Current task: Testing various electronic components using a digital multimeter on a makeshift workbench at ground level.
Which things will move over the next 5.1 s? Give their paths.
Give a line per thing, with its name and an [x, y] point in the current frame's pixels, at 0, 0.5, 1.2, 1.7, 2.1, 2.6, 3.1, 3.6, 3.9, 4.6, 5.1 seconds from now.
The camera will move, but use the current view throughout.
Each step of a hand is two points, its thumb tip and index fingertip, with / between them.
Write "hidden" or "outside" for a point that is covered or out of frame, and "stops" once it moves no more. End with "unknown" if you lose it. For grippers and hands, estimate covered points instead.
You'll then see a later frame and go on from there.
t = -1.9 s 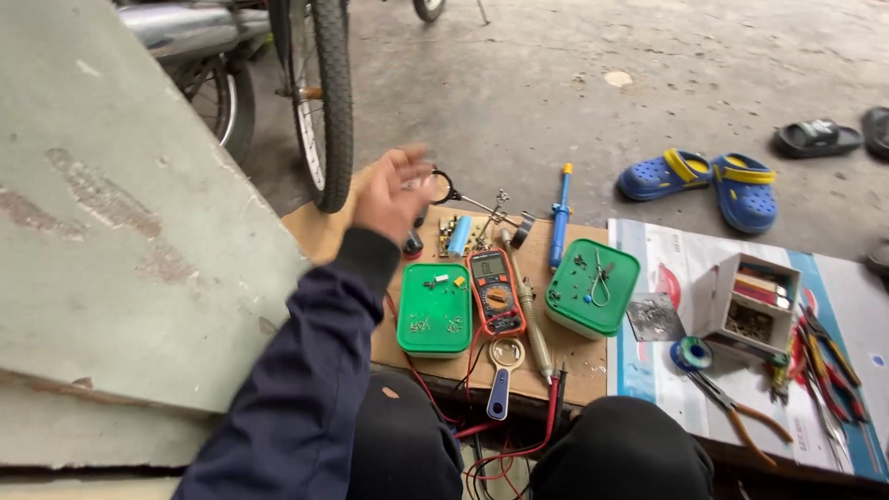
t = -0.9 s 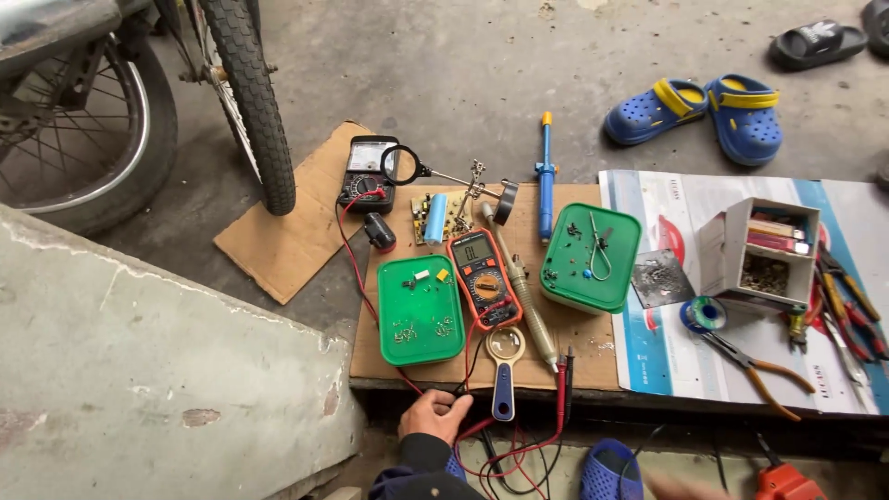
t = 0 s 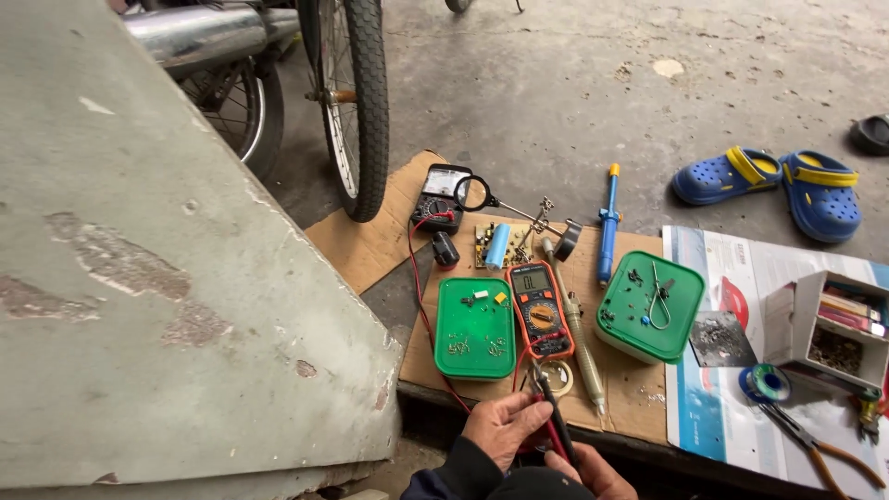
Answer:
red multimeter probe: [549, 424] [453, 397] [422, 378] [431, 378] [447, 366] [457, 369] [456, 392] [456, 397] [458, 397] [457, 383] [449, 384]
black multimeter probe: [558, 419] [586, 368] [584, 361] [545, 359] [541, 346] [541, 321] [543, 351] [537, 356] [528, 364] [541, 360] [544, 362]
left hand: [550, 408]/[559, 402] [457, 372]/[456, 352] [458, 361]/[457, 348] [450, 356]/[466, 349] [465, 347]/[469, 335] [477, 348]/[477, 344] [483, 367]/[480, 366] [483, 374]/[480, 372] [484, 375]/[482, 373] [484, 359]/[482, 357] [477, 358]/[481, 359]
right hand: [544, 456]/[537, 440] [577, 390]/[584, 364] [616, 405]/[594, 357] [552, 355]/[537, 351] [527, 341]/[529, 340] [522, 320]/[521, 319] [523, 350]/[527, 345] [516, 356]/[517, 351] [513, 363]/[515, 359] [521, 358]/[526, 355] [519, 358]/[523, 359]

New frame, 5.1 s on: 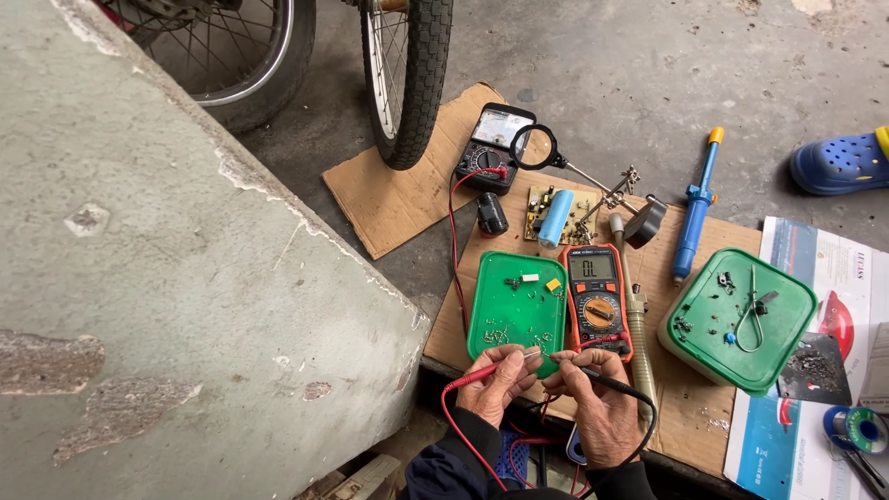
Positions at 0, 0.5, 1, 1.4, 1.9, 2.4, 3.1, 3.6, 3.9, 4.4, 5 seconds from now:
red multimeter probe: [479, 374] [479, 375] [477, 376] [474, 376] [475, 377] [490, 389] [495, 392] [466, 383] [459, 380] [454, 378] [469, 377]
black multimeter probe: [601, 379] [600, 381] [596, 381] [598, 382] [609, 376] [633, 402] [640, 407] [639, 341] [603, 327] [636, 392] [655, 425]
tiny wire-leaded electronic component: [545, 356] [545, 357] [543, 358] [540, 360] [543, 365] [558, 387] [563, 390] [529, 372] [521, 366] [517, 361] [541, 360]
left hand: [518, 356]/[520, 353] [520, 358]/[519, 355] [518, 360]/[516, 356] [515, 359]/[513, 356] [519, 362]/[518, 359] [535, 379]/[532, 374] [539, 383]/[537, 378] [511, 368]/[510, 364] [504, 363]/[503, 359] [496, 359]/[498, 356] [518, 361]/[518, 356]
right hand: [568, 365]/[573, 366] [565, 367]/[572, 368] [562, 367]/[567, 367] [563, 365]/[566, 368] [575, 363]/[570, 366] [595, 382]/[592, 381] [602, 386]/[598, 385] [623, 329]/[620, 316] [614, 320]/[599, 298] [608, 371]/[617, 357] [680, 392]/[652, 387]

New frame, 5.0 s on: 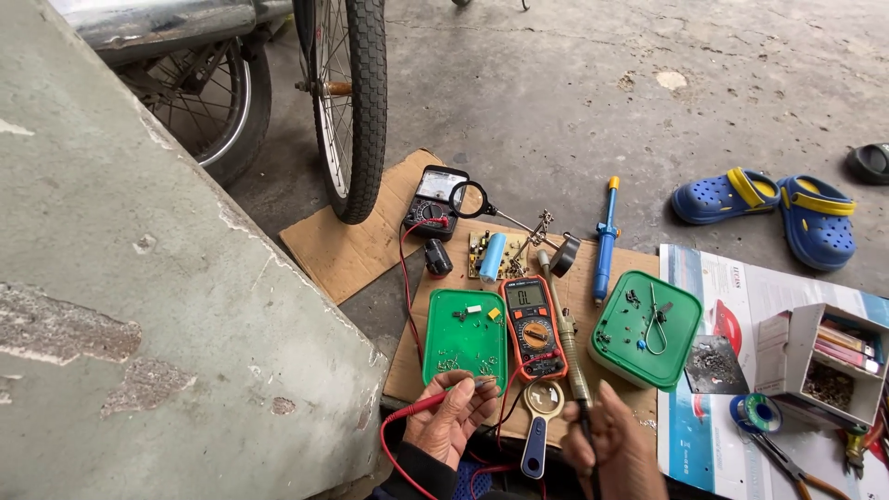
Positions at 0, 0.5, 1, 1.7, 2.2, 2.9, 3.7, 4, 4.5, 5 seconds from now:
red multimeter probe: [424, 404] [426, 406] [432, 407] [434, 408] [435, 408] [435, 409] [433, 410] [430, 413] [399, 411] [395, 411]
black multimeter probe: [585, 424] [526, 424] [514, 416] [514, 417] [515, 418] [515, 418] [514, 420] [510, 424] [512, 433] [514, 434]
tiny wire-leaded electronic component: [486, 381] [492, 384] [495, 381] [495, 382] [496, 385] [497, 386] [497, 387] [492, 390] [447, 380] hidden
left hand: [466, 383]/[466, 379] [470, 388]/[470, 382] [475, 390]/[474, 382] [476, 389]/[474, 383] [476, 390]/[475, 384] [476, 390]/[474, 384] [474, 392]/[473, 385] [470, 396]/[469, 389] [432, 383]/[431, 379] [427, 382]/[430, 375]
right hand: [599, 390]/[579, 391] [528, 399]/[514, 377] [518, 397]/[503, 378] [518, 400]/[506, 378] [519, 399]/[505, 380] [519, 401]/[504, 382] [518, 403]/[503, 384] [512, 404]/[498, 386] [513, 409]/[499, 399] [514, 409]/[502, 402]

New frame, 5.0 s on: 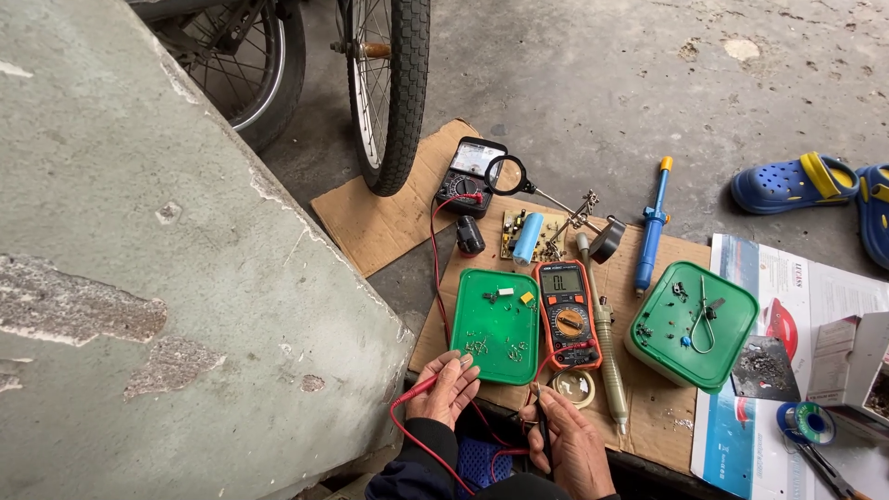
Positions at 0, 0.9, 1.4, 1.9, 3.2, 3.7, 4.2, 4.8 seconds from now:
red multimeter probe: [421, 387] [457, 379] [447, 386] [446, 386] [442, 373] [477, 351] [496, 367] [503, 369]
black multimeter probe: [542, 421] [555, 359] hidden hidden [527, 326] [565, 360] [596, 389] [599, 397]
tiny wire-leaded electronic component: hidden hidden hidden hidden [515, 325] [535, 335] [573, 348] [577, 354]
left hand: [455, 361]/[458, 354] [492, 358]/[493, 352] [480, 363]/[480, 359] [478, 363]/[479, 359] [472, 346]/[476, 345] [519, 332]/[518, 321] [555, 354]/[558, 343] [558, 358]/[558, 350]
right hand: [544, 396]/[531, 387] [535, 352]/[531, 347] [520, 342]/[514, 336] [521, 342]/[515, 338] [515, 329]/[529, 333] [550, 331]/[542, 345] [585, 349]/[566, 365] [585, 353]/[568, 377]

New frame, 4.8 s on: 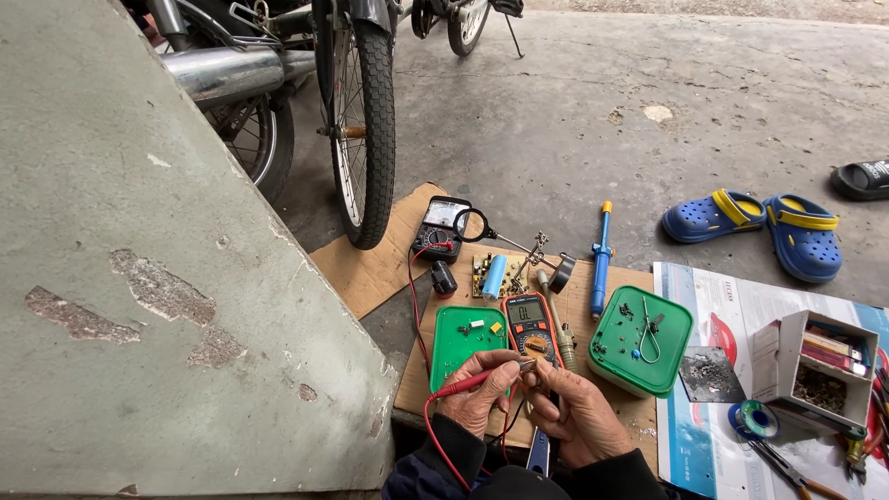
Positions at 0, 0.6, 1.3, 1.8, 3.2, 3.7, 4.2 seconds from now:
red multimeter probe: [471, 381] [460, 384] [463, 388] [463, 391] [449, 403] [409, 413] [403, 414]
black multimeter probe: [554, 397] [545, 422] [530, 406] [529, 408] [516, 418] [507, 443] [521, 445]
tiny wire-leaded electronic component: [532, 361] [517, 364] [519, 367] [519, 371] [500, 384] [451, 384] hidden
left hand: [515, 365]/[517, 361] [503, 362]/[503, 358] [506, 369]/[503, 363] [503, 371]/[502, 368] [488, 381]/[486, 378] [442, 386]/[440, 383] [435, 385]/[435, 382]
right hand: [539, 360]/[527, 383] [549, 386]/[519, 377] [529, 388]/[518, 376] [529, 391]/[516, 376] [513, 397]/[504, 390] [498, 414]/[487, 411] [516, 414]/[502, 414]

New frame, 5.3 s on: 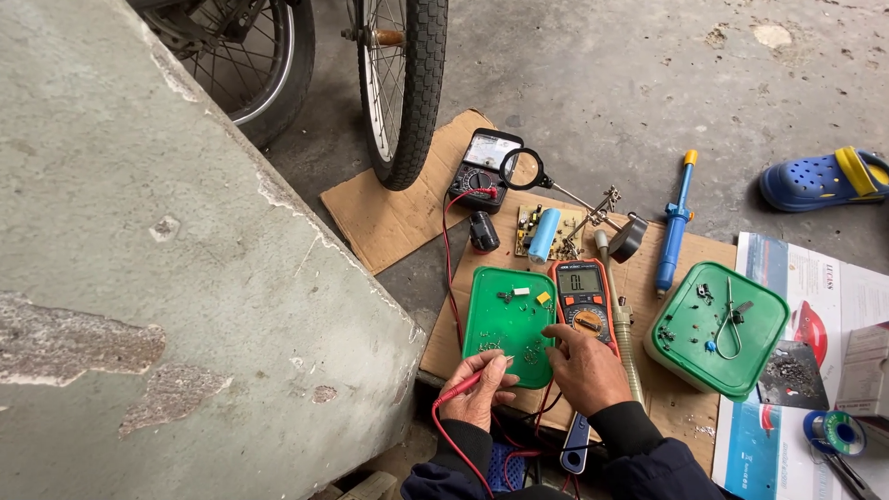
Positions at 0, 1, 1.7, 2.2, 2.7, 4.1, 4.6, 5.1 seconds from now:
red multimeter probe: [463, 386] [459, 383] [506, 358] [506, 357] [506, 355] [504, 380] [498, 385] [494, 386]
tiny wire-leaded electronic component: hidden hidden [537, 345] [540, 343] [539, 343] [555, 369] [551, 372] [546, 377]
left hand: [499, 359]/[501, 355] [496, 356]/[497, 352] [533, 352]/[528, 344] [535, 353]/[529, 345] [534, 352]/[529, 342] [548, 378]/[540, 367] [542, 379]/[536, 371] [537, 382]/[533, 373]
right hand: [552, 348]/[545, 335] [556, 342]/[546, 337] [554, 348]/[544, 345] [556, 350]/[543, 345] [557, 350]/[543, 345] [576, 387]/[559, 371] [569, 393]/[552, 373] [566, 395]/[549, 376]

